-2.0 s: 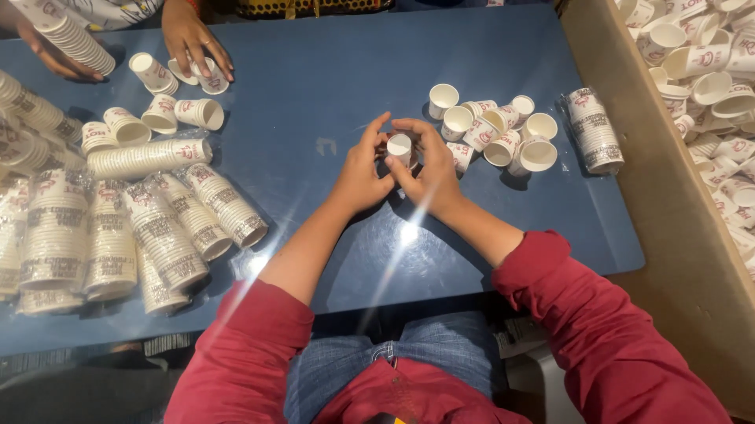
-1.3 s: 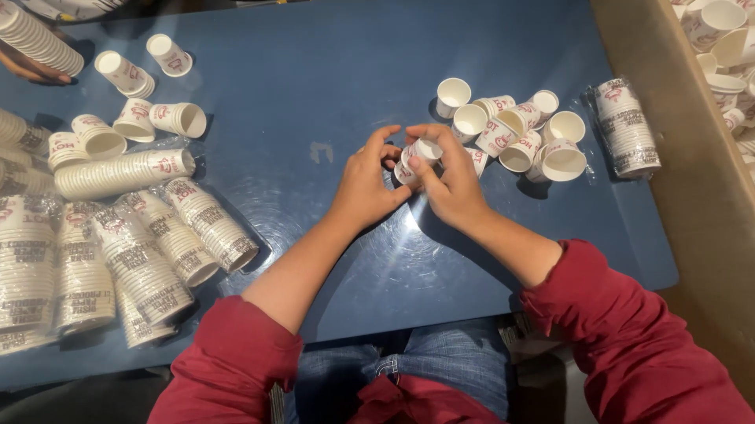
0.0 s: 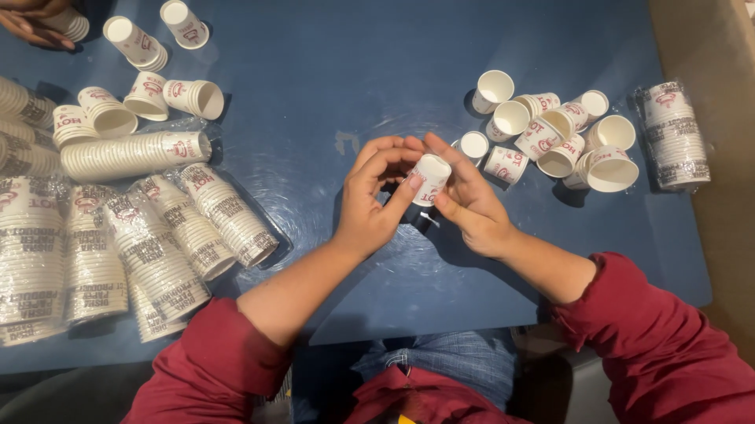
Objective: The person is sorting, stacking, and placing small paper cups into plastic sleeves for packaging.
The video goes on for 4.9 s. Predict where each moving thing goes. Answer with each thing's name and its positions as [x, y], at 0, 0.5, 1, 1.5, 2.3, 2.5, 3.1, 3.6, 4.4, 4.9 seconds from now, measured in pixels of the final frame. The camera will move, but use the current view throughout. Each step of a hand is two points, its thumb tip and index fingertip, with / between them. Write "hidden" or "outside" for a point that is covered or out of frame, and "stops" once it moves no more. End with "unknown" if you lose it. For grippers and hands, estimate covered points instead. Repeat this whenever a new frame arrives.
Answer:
small white paper cup with red print: [429, 179] [429, 180] [432, 189] [405, 226] [394, 225] [394, 232] [394, 232] [394, 232] [394, 232] hidden
small white paper cup with red print: [470, 148] [470, 148] [470, 148] [470, 148] [470, 148] [470, 148] [451, 143] [429, 176] [421, 229] [402, 237]
left hand: [419, 178]/[420, 157] [417, 182]/[424, 159] [410, 180]/[424, 158] [397, 247]/[407, 222] [382, 254]/[407, 219] [388, 184]/[384, 167] [376, 157]/[366, 149] [418, 202]/[410, 169] [406, 243]/[405, 230] [391, 245]/[389, 234]
right hand: [435, 195]/[429, 137] [434, 196]/[449, 150] [448, 199]/[448, 170] [412, 250]/[418, 205] [430, 227]/[419, 184] [465, 139]/[468, 120] [448, 155]/[450, 123] [438, 190]/[458, 138] [427, 244]/[429, 206] [413, 252]/[415, 236]

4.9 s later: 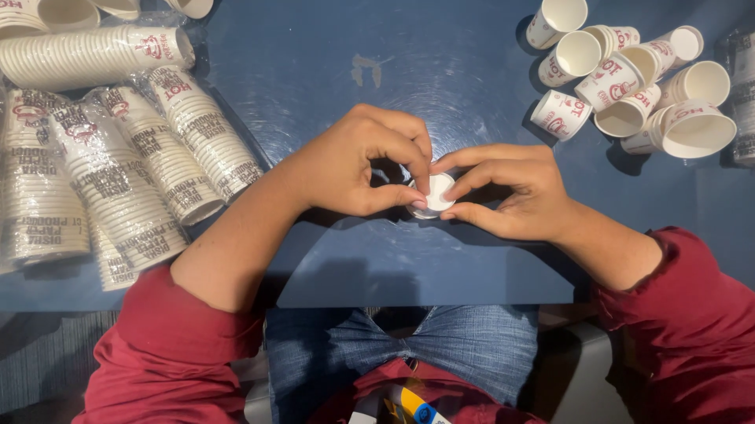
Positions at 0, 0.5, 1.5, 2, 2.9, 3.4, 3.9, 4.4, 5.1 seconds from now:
small white paper cup with red print: [560, 114] [560, 114] [531, 105] [514, 100] [476, 94] [473, 116] [486, 116] [484, 112] [465, 204]
left hand: [422, 204]/[422, 189] [417, 206]/[418, 194] [455, 127]/[461, 105] [451, 97]/[461, 91] [461, 116]/[467, 81] [469, 134]/[468, 90] [483, 161]/[474, 122] [474, 133]/[471, 94] [463, 185]/[460, 169]
right hand: [445, 213]/[451, 193] [441, 214]/[444, 201] [540, 121]/[544, 72] [498, 115]/[516, 80] [474, 136]/[486, 54] [465, 156]/[484, 80] [490, 147]/[490, 59] [502, 131]/[503, 83] [460, 215]/[471, 181]

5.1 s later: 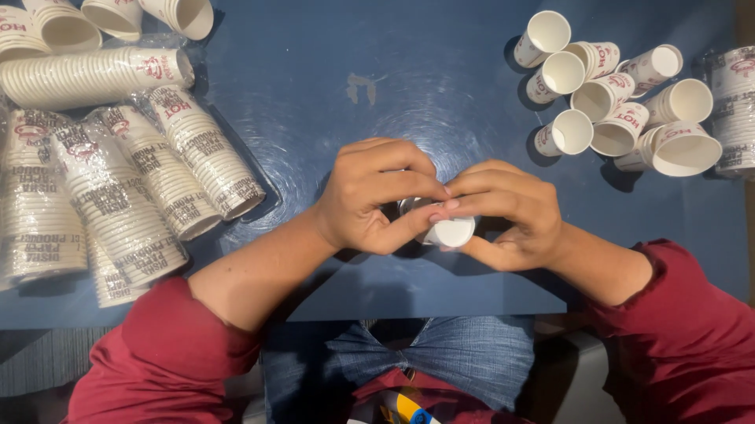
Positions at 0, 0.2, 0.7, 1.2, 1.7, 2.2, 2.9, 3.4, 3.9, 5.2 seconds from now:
small white paper cup with red print: [448, 226] [445, 212] [427, 213] [423, 211] [414, 213] stops
small white paper cup with red print: [564, 133] [564, 133] [564, 133] [564, 133] [564, 133] [517, 132] [453, 131] [443, 143] [450, 142] [438, 209]
left hand: [444, 209]/[441, 194] [439, 214]/[440, 189] [416, 214]/[419, 191] [409, 211]/[412, 189] [412, 220]/[406, 196] [404, 115]/[403, 128] [426, 151]/[439, 114] [428, 141]/[435, 115] [438, 166]/[440, 111] [436, 218]/[430, 204]
right hand: [445, 236]/[452, 205] [445, 231]/[448, 194] [436, 233]/[433, 201] [430, 233]/[427, 199] [427, 258]/[419, 210] [511, 139]/[515, 105] [470, 144]/[486, 116] [457, 162]/[461, 116] [472, 152]/[482, 117] [457, 218]/[471, 205]

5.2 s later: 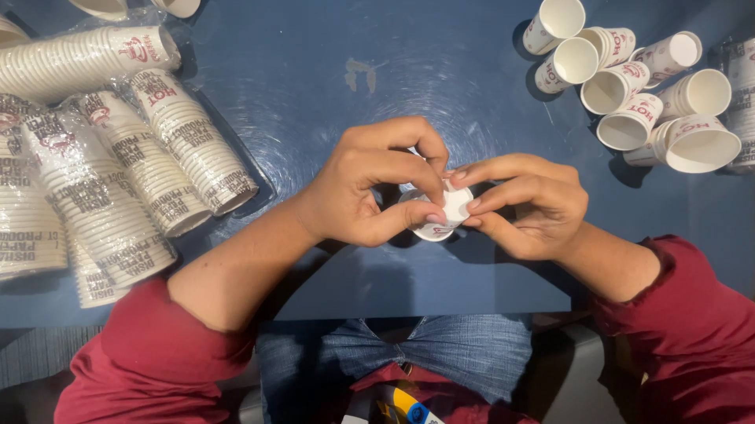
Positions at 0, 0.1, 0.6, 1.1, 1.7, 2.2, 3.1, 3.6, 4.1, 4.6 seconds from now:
small white paper cup with red print: [444, 208] [448, 208] [448, 205] [428, 207] [419, 211] [424, 208] stops
small white paper cup with red print: [567, 65] [567, 65] [567, 65] [567, 65] [567, 65] [567, 65] [467, 119] [471, 131] [472, 170] [457, 197]
left hand: [441, 219]/[436, 204] [441, 220]/[435, 206] [438, 225]/[434, 205] [427, 233]/[414, 201] [424, 232]/[405, 209] [410, 155]/[402, 157] [444, 152]/[452, 99] [442, 158]/[454, 125] [452, 176]/[465, 153] [444, 214]/[452, 179]
right hand: [462, 216]/[477, 203] [458, 227]/[474, 202] [454, 222]/[468, 209] [450, 218]/[454, 213] [443, 225]/[443, 221] [490, 128]/[498, 113] [482, 143]/[506, 114] [494, 151]/[518, 110] [472, 203]/[504, 149] [467, 229]/[481, 167]

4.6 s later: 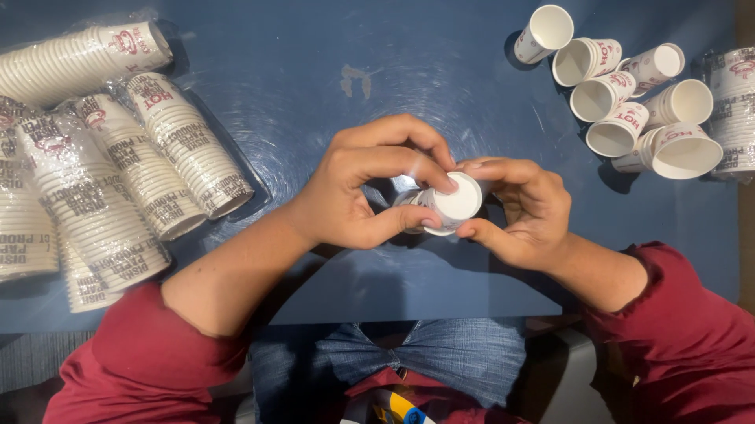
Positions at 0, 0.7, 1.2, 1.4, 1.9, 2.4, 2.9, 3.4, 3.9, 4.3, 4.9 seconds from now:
small white paper cup with red print: [452, 201] [425, 217] [417, 219] [414, 218] [417, 202] stops
small white paper cup with red print: [544, 33] [544, 33] [544, 33] [544, 33] [544, 33] [556, 14] [489, 76] [462, 176] [442, 148] [452, 143] [453, 154]
left hand: [439, 218]/[447, 184] [414, 241]/[418, 213] [399, 236]/[407, 217] [396, 232]/[404, 214] [427, 141]/[434, 135] [473, 72]/[472, 24] [475, 103]/[483, 38] [449, 190]/[475, 146] [456, 186]/[463, 109] [460, 166]/[455, 116] [456, 159]/[448, 141]
right hand: [462, 233]/[475, 172] [433, 234]/[438, 206] [426, 240]/[429, 213] [426, 238]/[428, 213] [504, 106]/[541, 54] [519, 80]/[530, 37] [509, 123]/[529, 77] [490, 201]/[499, 149] [469, 161]/[497, 142] [447, 176]/[480, 110] [460, 182]/[476, 128]

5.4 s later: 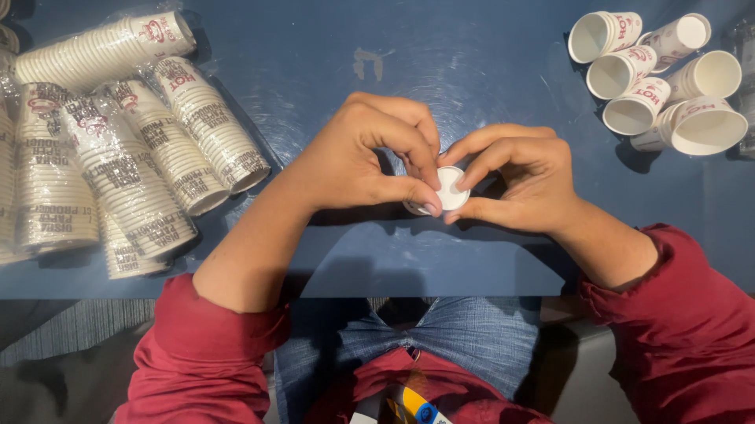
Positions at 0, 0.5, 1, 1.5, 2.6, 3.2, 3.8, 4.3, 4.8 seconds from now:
small white paper cup with red print: [446, 190] [436, 193] [427, 197] [418, 197] stops
squashed white paper cup with red print: [708, 126] [708, 126] [708, 126] hidden [687, 176] [465, 208] [446, 171] [431, 163] [457, 156]
left hand: [441, 203]/[437, 183] [433, 204]/[426, 189] [425, 209]/[415, 197] [496, 255]/[469, 217] [673, 241]/outside [460, 279]/[470, 215] [428, 203]/[435, 163] [432, 200]/[427, 150] [432, 189]/[433, 168]
right hand: [451, 212]/[463, 181] [449, 213]/[451, 188] [442, 216]/[446, 197] [649, 164]/[689, 166] [680, 214]/[747, 161] [472, 263]/[504, 220] [461, 205]/[475, 151] [458, 182]/[486, 141] [460, 200]/[456, 145]

